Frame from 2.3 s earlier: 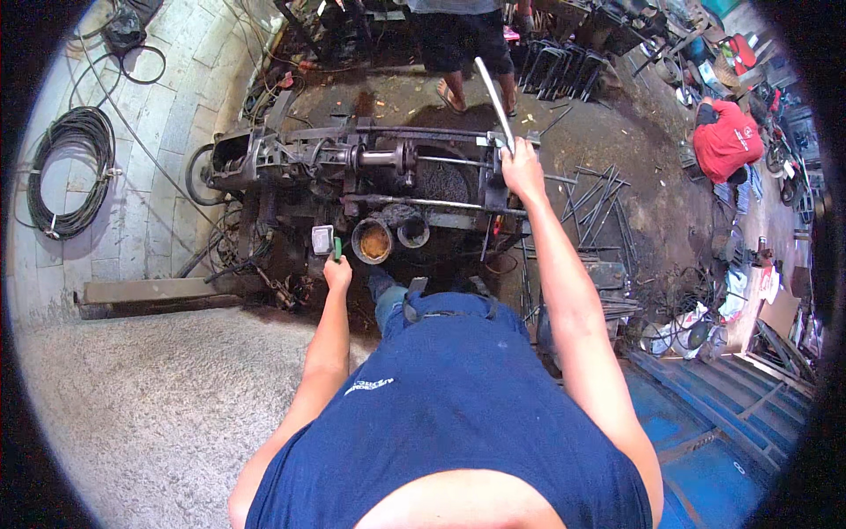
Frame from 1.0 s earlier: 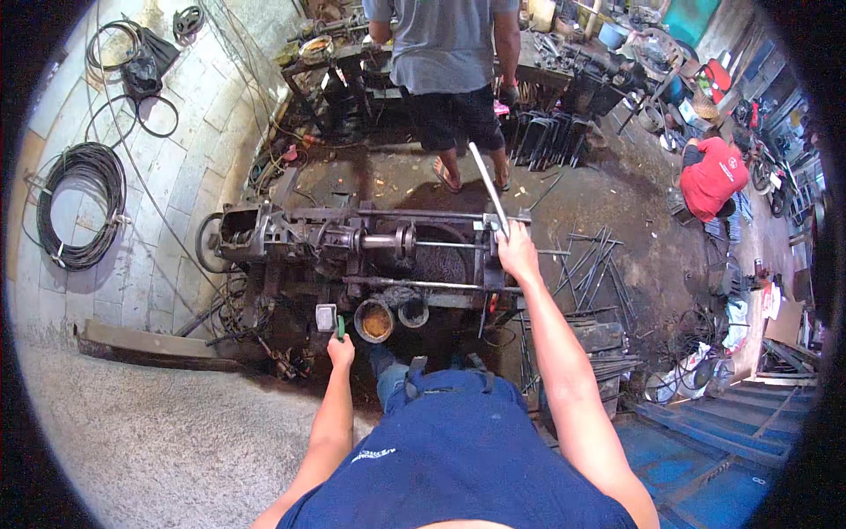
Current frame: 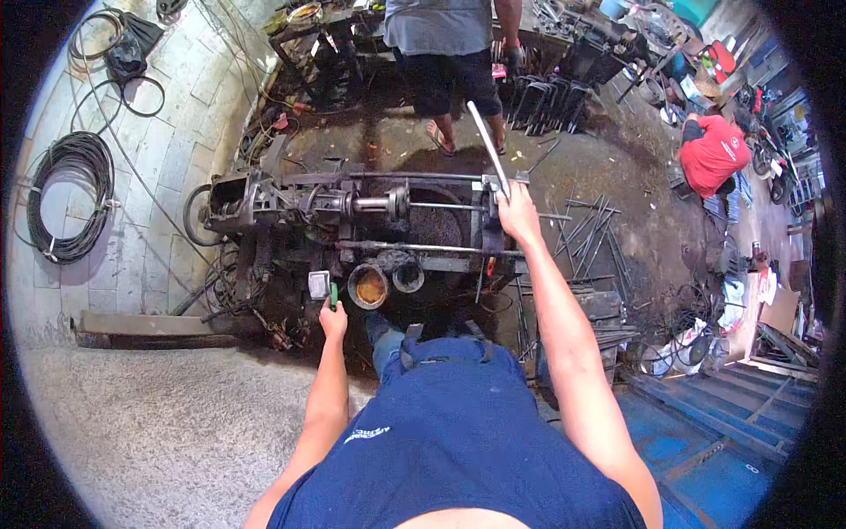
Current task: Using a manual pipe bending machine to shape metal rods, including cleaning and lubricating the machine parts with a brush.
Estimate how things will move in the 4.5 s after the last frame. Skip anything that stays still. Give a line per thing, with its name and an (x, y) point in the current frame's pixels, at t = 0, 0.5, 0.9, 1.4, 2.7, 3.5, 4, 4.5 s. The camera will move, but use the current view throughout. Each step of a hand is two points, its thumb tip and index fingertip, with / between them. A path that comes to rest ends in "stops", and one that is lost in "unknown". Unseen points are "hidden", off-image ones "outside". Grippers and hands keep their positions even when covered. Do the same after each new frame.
right hand: (501, 195)/(512, 184) (504, 194)/(514, 183) (505, 192)/(515, 181) (505, 192)/(516, 181) (513, 186)/(520, 181) (530, 184)/(516, 182) (519, 188)/(512, 185) (522, 179)/(510, 180)

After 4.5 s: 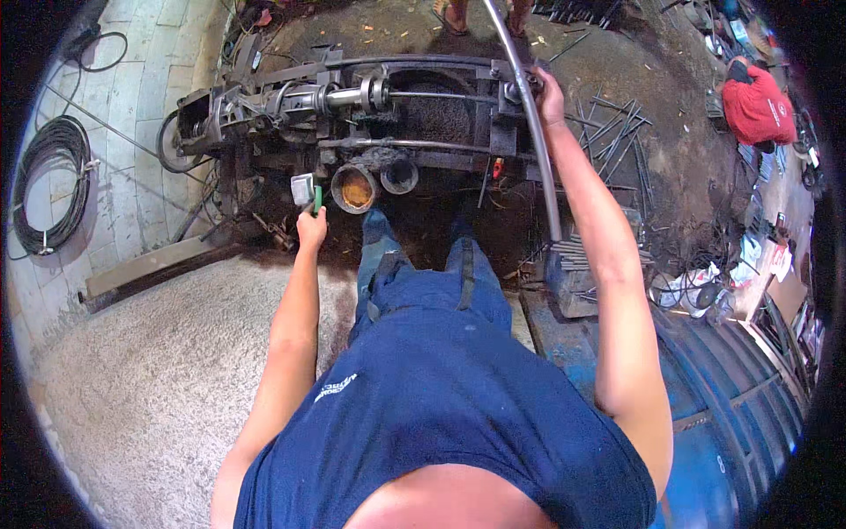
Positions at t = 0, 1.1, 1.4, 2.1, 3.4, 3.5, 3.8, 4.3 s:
long steel vise handle bar: (529, 102) (523, 74) (523, 73) (552, 95) (537, 88) (535, 87) (533, 91) (529, 84)
green switch lever: (317, 198) (319, 198) (318, 196) (340, 203) (331, 204) stops
left hand: (323, 208)/(316, 205) (322, 208)/(314, 204) (323, 203)/(315, 200) (351, 211)/(345, 213) (497, 28)/(518, 22) (498, 26)/(511, 21) (482, 31)/(480, 26) (460, 86)/(442, 78)
right hand: (541, 70)/(526, 69) (509, 61)/(524, 48) (510, 62)/(525, 52) (529, 78)/(554, 85) (551, 185)/(558, 195) (553, 186)/(559, 195) (580, 176)/(583, 179) (613, 125)/(639, 122)

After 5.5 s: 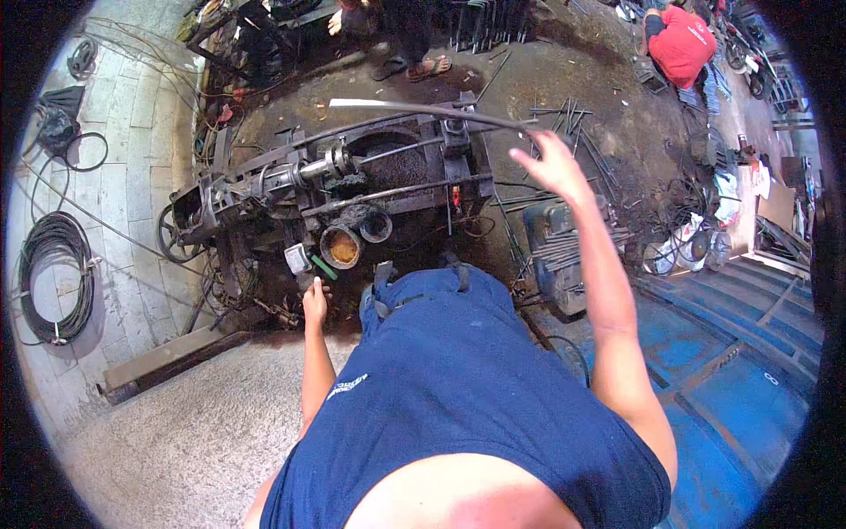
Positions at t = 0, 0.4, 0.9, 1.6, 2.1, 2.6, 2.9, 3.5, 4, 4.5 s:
thin steel rod: (423, 143) (423, 143) (423, 143) (467, 138) (474, 138) (527, 164) (542, 158) (595, 139) (491, 158) (483, 154)
left hand: (317, 277)/(324, 285) (320, 299)/(325, 305) (319, 290)/(322, 296) (317, 304)/(318, 307) (319, 310)/(319, 315) (320, 299)/(321, 303) (304, 283)/(304, 285) (373, 185)/(372, 170) (443, 127)/(451, 119) (414, 143)/(417, 137)
right hand: (520, 152)/(536, 132) (475, 155)/(485, 150) (394, 153)/(398, 150) (464, 130)/(464, 135) (472, 136)/(469, 136) (534, 165)/(534, 162) (558, 161)/(557, 160) (594, 140)/(597, 124) (503, 173)/(492, 148) (511, 168)/(505, 152)

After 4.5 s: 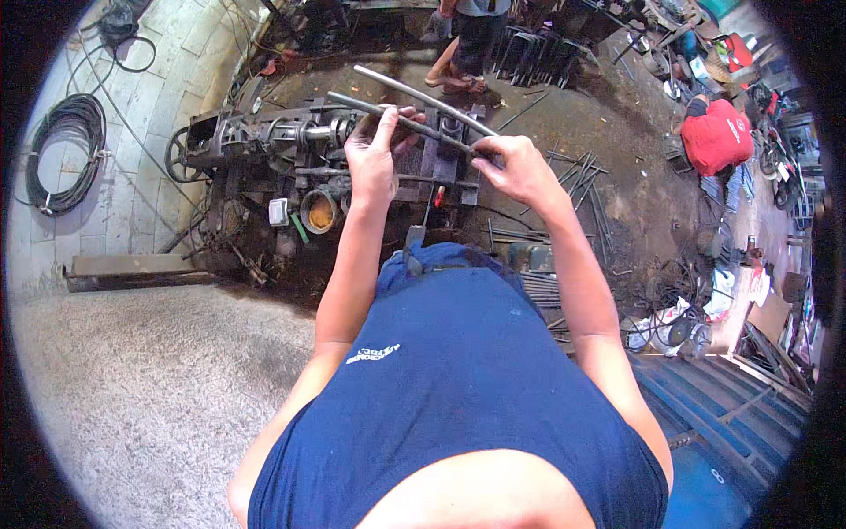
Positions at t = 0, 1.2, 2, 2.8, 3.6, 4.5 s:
long steel vise handle bar: (434, 102) (452, 122) stops
thin steel rod: (456, 143) (542, 212) (533, 171) (530, 171) (506, 154) (470, 144)
left hand: (392, 112)/(398, 109) (435, 121)/(418, 101) (440, 123)/(414, 111) (418, 144)/(426, 157) (417, 142)/(427, 159) (398, 140)/(402, 142)
right hand: (481, 165)/(481, 150) (542, 223)/(545, 222) (531, 177)/(530, 178) (528, 179)/(530, 176) (494, 160)/(492, 155) (472, 149)/(469, 147)

